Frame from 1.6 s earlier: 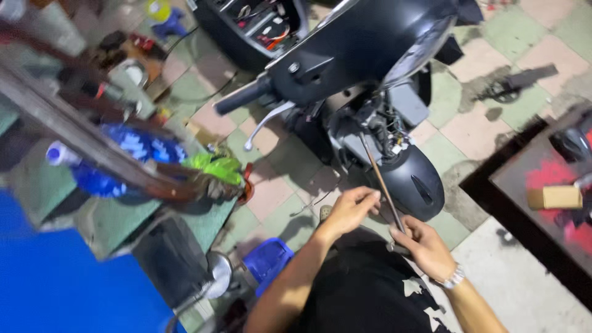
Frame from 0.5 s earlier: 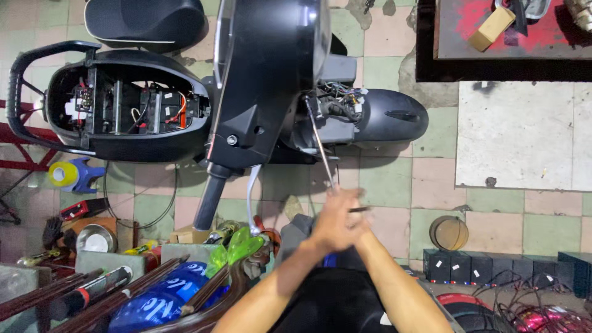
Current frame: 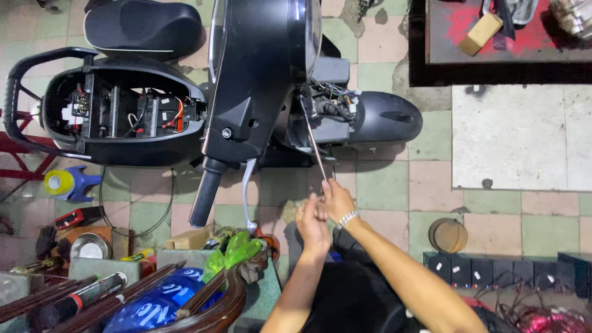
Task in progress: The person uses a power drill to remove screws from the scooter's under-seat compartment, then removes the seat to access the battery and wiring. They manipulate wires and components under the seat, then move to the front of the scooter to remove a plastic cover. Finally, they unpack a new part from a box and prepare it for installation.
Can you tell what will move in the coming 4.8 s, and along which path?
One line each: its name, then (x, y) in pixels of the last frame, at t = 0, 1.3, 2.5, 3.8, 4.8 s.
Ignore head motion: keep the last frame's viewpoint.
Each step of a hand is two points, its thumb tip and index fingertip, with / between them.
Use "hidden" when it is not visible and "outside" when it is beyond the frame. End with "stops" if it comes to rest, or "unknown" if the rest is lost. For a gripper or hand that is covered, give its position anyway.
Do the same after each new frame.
metal T-handle socket wrench: (316, 153) (318, 159) (520, 190) (518, 180) (306, 169)
left hand: (314, 195)/(316, 201) (322, 155)/(327, 156) (448, 207)/(446, 209) (428, 217)/(432, 213) (312, 167)/(310, 168)
right hand: (323, 184)/(326, 192) (312, 146)/(320, 144) (448, 220)/(446, 218) (449, 197)/(441, 191) (316, 206)/(313, 210)

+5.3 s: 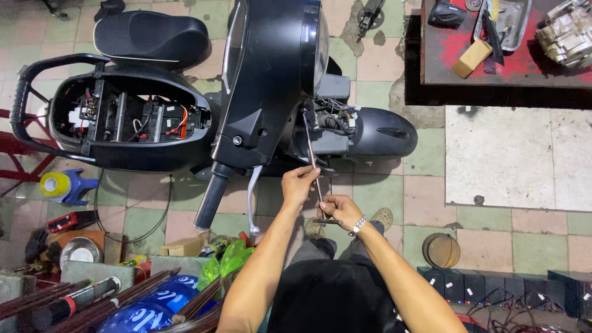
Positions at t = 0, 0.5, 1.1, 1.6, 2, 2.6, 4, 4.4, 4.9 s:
left hand: (319, 169)/(315, 167) (322, 178)/(313, 180) (321, 182)/(319, 181) (325, 182)/(319, 176) (320, 165)/(307, 155) (304, 114)/(301, 118) (325, 181)/(326, 182) stops
right hand: (320, 203)/(319, 207) (315, 207)/(321, 208) (314, 196)/(319, 197) (318, 200)/(319, 202) (321, 198)/(320, 203) (313, 198)/(317, 200) (324, 192)/(323, 196) stops

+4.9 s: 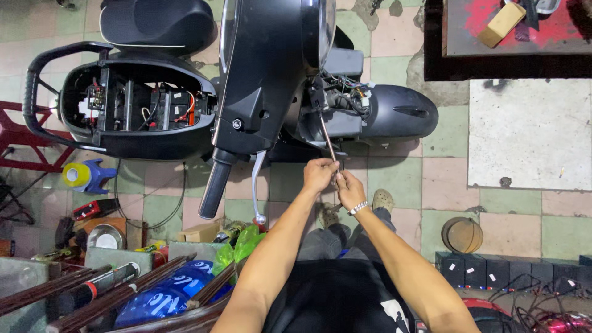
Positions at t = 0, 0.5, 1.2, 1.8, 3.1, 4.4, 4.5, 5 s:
left hand: (337, 164)/(335, 166) (337, 164)/(333, 165) (337, 179)/(332, 180) (338, 205)/(330, 202) (347, 195)/(341, 196) (336, 132)/(330, 131) (330, 131)/(327, 130) (327, 127)/(318, 126)
right hand: (337, 175)/(336, 181) (337, 176)/(333, 181) (343, 171)/(345, 173) (333, 169)/(337, 175) (348, 199)/(353, 203) (337, 176)/(336, 177) stops

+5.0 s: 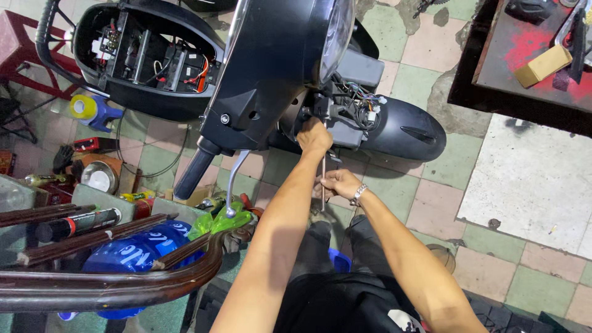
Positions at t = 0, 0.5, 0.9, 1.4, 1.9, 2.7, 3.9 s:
metal T-handle socket wrench: (324, 170) (323, 167) (323, 168) (327, 168) (330, 169) (331, 174) (401, 211)
old ignition switch with black cable: (321, 106) (321, 106) (321, 106) (323, 108) (324, 110) (325, 115) (383, 166)
left hand: (326, 133)/(319, 128) (330, 134)/(316, 126) (329, 117)/(330, 119) (317, 103)/(320, 110) (316, 107)/(317, 109) (310, 106)/(313, 113) (369, 150)/(376, 155)
right hand: (322, 180)/(318, 182) (318, 178)/(324, 179) (320, 184)/(319, 187) (323, 181)/(319, 181) (325, 184)/(329, 182) (326, 195)/(337, 196) (407, 234)/(412, 235)

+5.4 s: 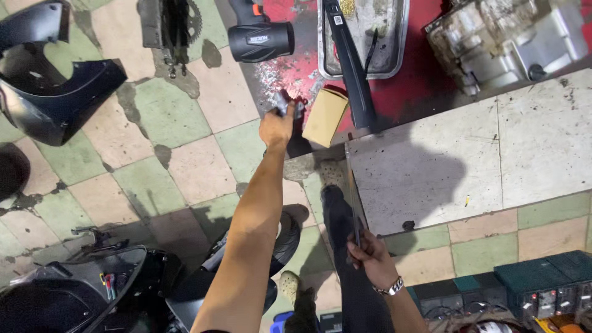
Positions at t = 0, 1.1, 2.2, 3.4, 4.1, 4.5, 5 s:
metal T-handle socket wrench: (356, 217) (374, 187) outside (343, 307) (369, 112) (230, 164) outside
old ignition switch with black cable: (282, 105) (302, 97) stops
small cardboard box: (325, 117) (311, 192) outside outside (318, 161) (220, 248) (244, 170)
left hand: (290, 104)/(280, 112) (320, 213)/(290, 201) outside outside outside outside outside
right hand: (349, 242)/(348, 240) (351, 240)/(351, 233) outside outside/(328, 330) (337, 155)/(364, 160) (251, 243)/(250, 223) outside

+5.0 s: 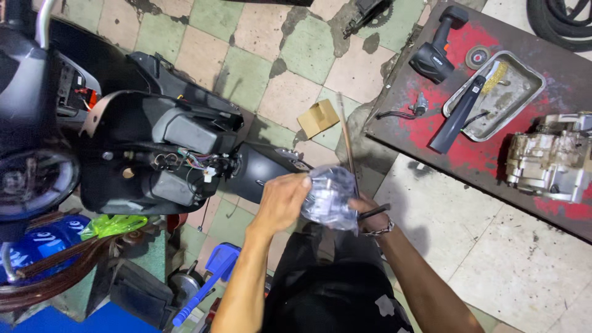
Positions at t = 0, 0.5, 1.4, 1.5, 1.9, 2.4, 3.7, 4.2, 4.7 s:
metal T-handle socket wrench: (349, 153) (343, 212) (471, 126) (481, 113) (472, 108) (470, 105) (474, 102) (485, 114) (487, 117)
clear plastic bag: (330, 197) (294, 248) (405, 141) (411, 131) (419, 120) (421, 108) (422, 79) (426, 86) (412, 87)
new silver ignition switch with keys and cable: (328, 202) (296, 272) (422, 144) (425, 132) (432, 121) (438, 113) (452, 111) (458, 126) (459, 128)
left hand: (310, 179)/(313, 177) (251, 247)/(262, 253) (389, 105)/(401, 106) (392, 97)/(402, 97) (407, 92)/(416, 94) (411, 79)/(418, 81) (422, 70)/(423, 77) (429, 87)/(420, 96) (400, 65)/(384, 84)
right hand: (354, 204)/(329, 189) (319, 260)/(309, 224) (443, 147)/(424, 127) (445, 136)/(433, 116) (440, 126)/(443, 109) (435, 116)/(447, 106) (443, 115)/(450, 112) (453, 130)/(462, 123) (450, 130)/(460, 128)

